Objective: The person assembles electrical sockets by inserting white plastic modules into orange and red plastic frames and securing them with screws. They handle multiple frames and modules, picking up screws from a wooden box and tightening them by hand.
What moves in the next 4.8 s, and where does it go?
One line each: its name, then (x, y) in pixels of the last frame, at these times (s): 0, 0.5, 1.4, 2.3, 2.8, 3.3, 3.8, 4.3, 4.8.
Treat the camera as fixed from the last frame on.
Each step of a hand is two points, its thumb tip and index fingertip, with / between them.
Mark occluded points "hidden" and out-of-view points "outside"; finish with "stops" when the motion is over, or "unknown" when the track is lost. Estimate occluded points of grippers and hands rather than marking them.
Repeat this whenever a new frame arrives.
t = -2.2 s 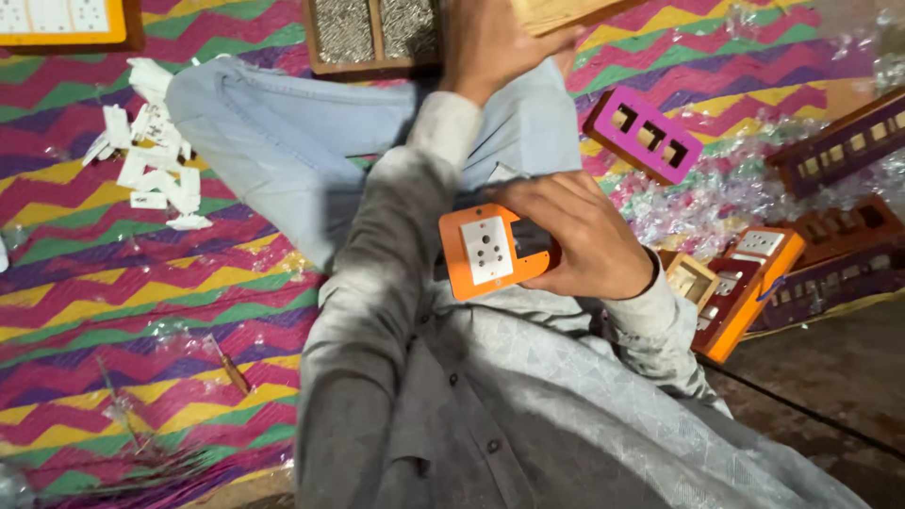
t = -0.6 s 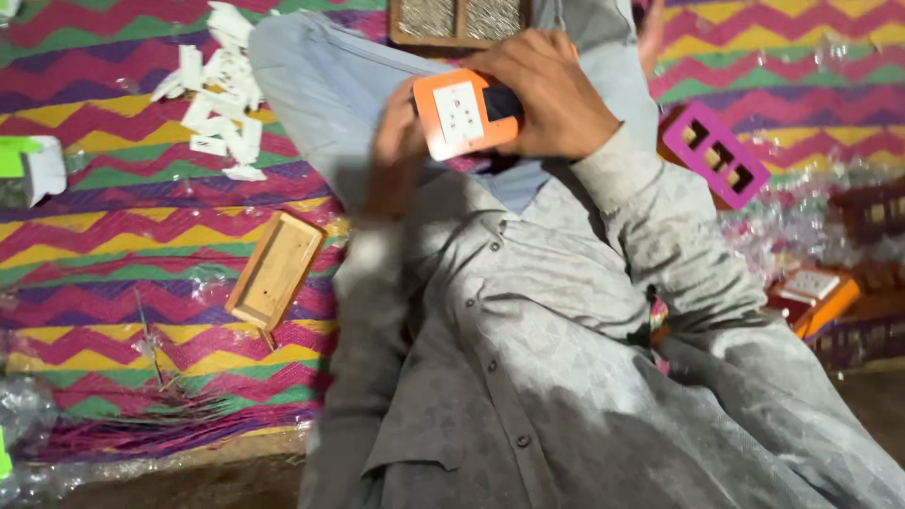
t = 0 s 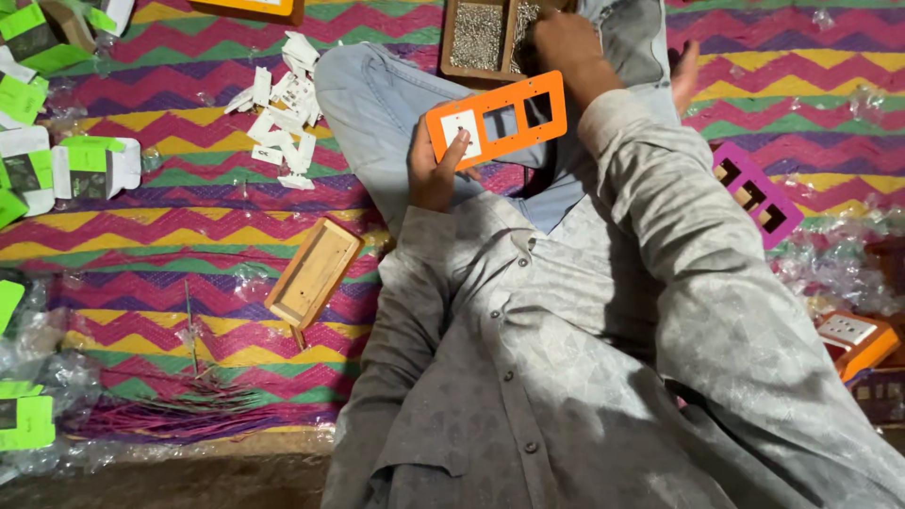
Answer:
orange faceplate with white socket: (498, 122) (499, 122) (482, 127) (498, 123) (499, 128) (495, 126) (502, 98) (511, 105) (380, 86)
left hand: (463, 134)/(456, 109) (465, 130)/(459, 107) (461, 128)/(454, 107) (483, 130)/(473, 102) (482, 137)/(475, 107) (471, 134)/(467, 107) (478, 126)/(440, 97) (518, 148)/(468, 110) (373, 137)/(406, 105)
right hand: (544, 39)/(546, 37) (546, 47)/(542, 39) (510, 67)/(513, 61) (484, 123)/(493, 113) (480, 126)/(494, 94) (477, 112)/(495, 84) (552, 40)/(545, 64) (564, 32)/(550, 60) (484, 55)/(485, 43)

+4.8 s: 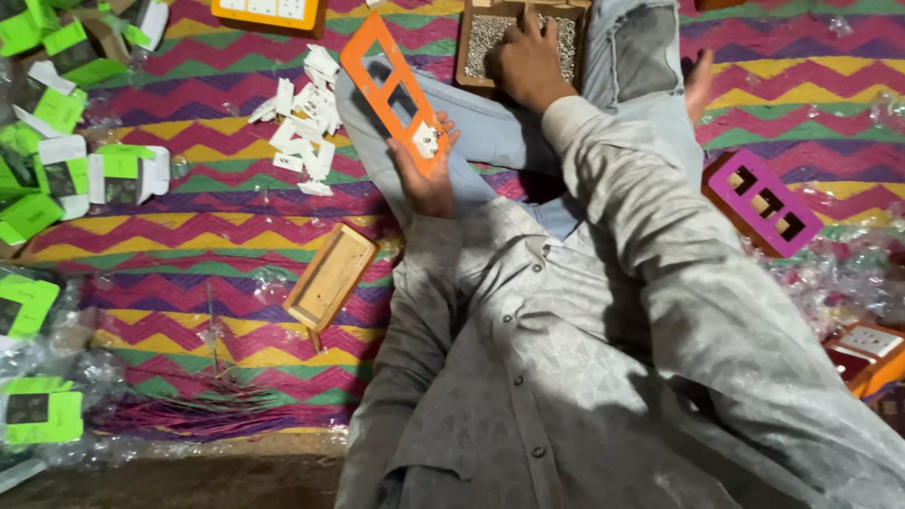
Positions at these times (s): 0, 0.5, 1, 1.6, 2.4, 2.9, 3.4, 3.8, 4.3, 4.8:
orange faceplate with white socket: (396, 96) (396, 97) (397, 98) (395, 99) (465, 99) stops
left hand: (389, 145)/(421, 114) (381, 144)/(432, 112) (381, 143)/(434, 111) (378, 142)/(434, 111) (443, 134)/(486, 108) (439, 135)/(483, 108) (432, 137)/(480, 106) (445, 132)/(490, 110) (455, 125)/(493, 112) (482, 129)/(496, 117)
right hand: (498, 65)/(499, 54) (506, 66)/(507, 57) (507, 66)/(498, 70) (502, 70)/(499, 69) (512, 134)/(509, 121) stops

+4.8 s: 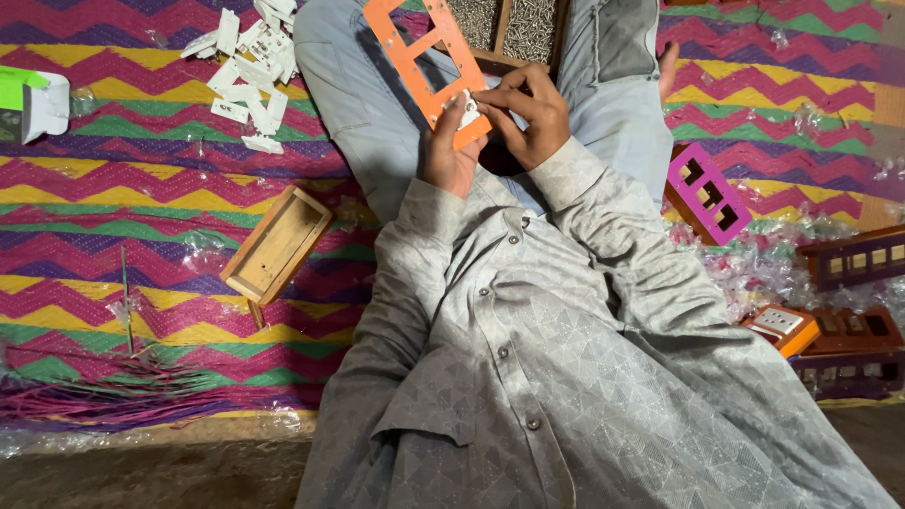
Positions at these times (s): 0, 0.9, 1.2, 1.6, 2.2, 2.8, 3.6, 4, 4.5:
orange faceplate with white socket: (428, 64) (428, 67) (427, 69) (427, 67) (452, 42) (387, 47) (407, 64) (387, 65) (388, 68)
left hand: (452, 99)/(465, 88) (458, 98)/(469, 85) (459, 98)/(469, 85) (455, 97)/(469, 85) (466, 105)/(460, 70) (428, 91)/(429, 71) (437, 108)/(447, 88) (417, 111)/(423, 99) (417, 110)/(423, 92)
right hand: (483, 110)/(481, 92) (483, 123)/(485, 104) (482, 123)/(486, 105) (478, 122)/(486, 99) (487, 109)/(485, 69) (477, 37)/(478, 33) (473, 40)/(471, 34) (509, 27)/(510, 26) (525, 10)/(522, 11)

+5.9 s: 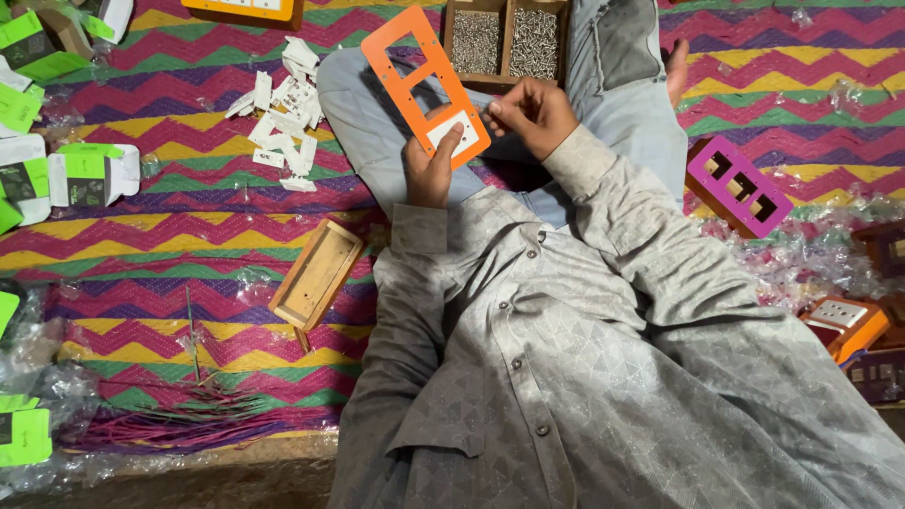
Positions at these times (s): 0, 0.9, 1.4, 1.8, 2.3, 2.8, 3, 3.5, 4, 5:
orange faceplate with white socket: (426, 89) (439, 89) (450, 90) (423, 90) (441, 141) (454, 167) (454, 157) (436, 149) (440, 146) (464, 139)
left hand: (457, 128)/(457, 109) (470, 128)/(466, 111) (475, 133)/(472, 116) (452, 123)/(444, 102) (483, 186)/(474, 126) (478, 197)/(482, 140) (475, 179)/(460, 123) (399, 133)/(444, 107) (401, 132)/(445, 105) (425, 122)/(468, 104)
right hand: (498, 106)/(502, 111) (482, 133)/(490, 126) (479, 141)/(502, 119) (485, 128)/(488, 124) (499, 99)/(495, 104) (495, 111)/(484, 122) (499, 62)/(488, 72) (487, 58)/(492, 55) (488, 47)/(488, 43) (478, 99)/(475, 84)

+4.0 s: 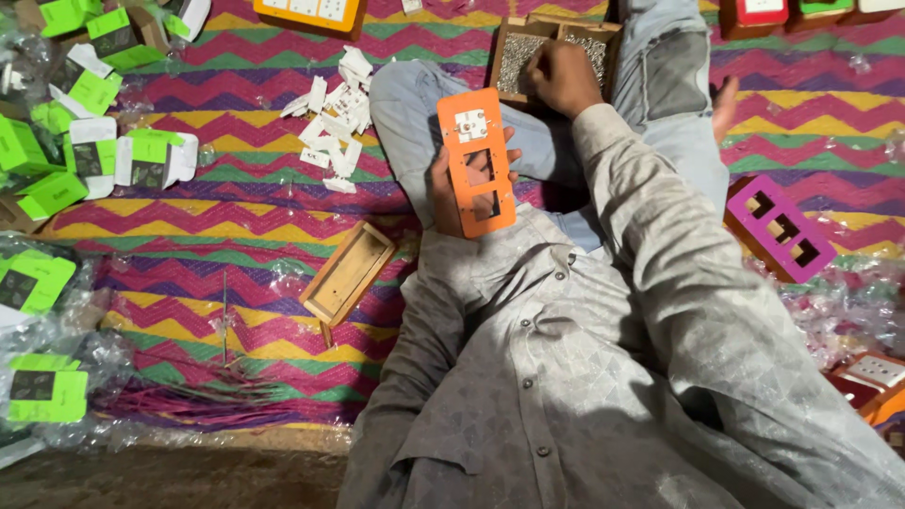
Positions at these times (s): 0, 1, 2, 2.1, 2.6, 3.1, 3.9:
orange faceplate with white socket: (477, 161) (501, 157) stops
left hand: (441, 145)/(487, 122) (465, 137)/(509, 123) (458, 138)/(499, 116) stops
right hand: (534, 69)/(534, 65) (520, 119)/(518, 105) (513, 139)/(521, 112) (513, 138)/(516, 112) (513, 137)/(520, 121) (514, 136)/(515, 111) (514, 132)/(524, 113)

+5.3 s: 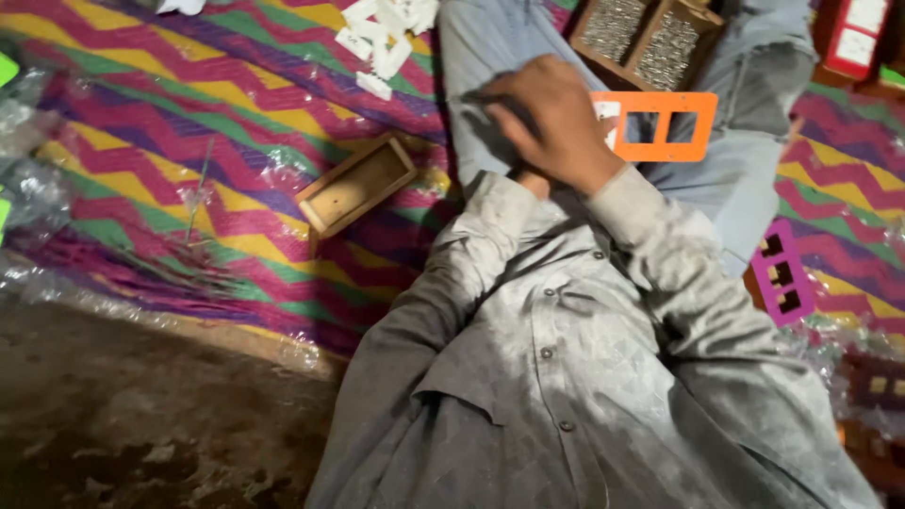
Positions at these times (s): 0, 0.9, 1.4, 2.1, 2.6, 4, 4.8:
orange faceplate with white socket: (639, 126) (625, 99) (603, 110) (591, 125) stops
white switch module: hidden hidden (618, 95) (583, 130) stops
left hand: (594, 113)/(602, 99) (573, 110)/(584, 94) (569, 119)/(565, 109) (578, 131)/(558, 124) (568, 125)/(549, 126) stops
right hand: (499, 110)/(496, 92) (410, 93)/(406, 83) (611, 112)/(607, 82) (591, 131)/(605, 129) unknown

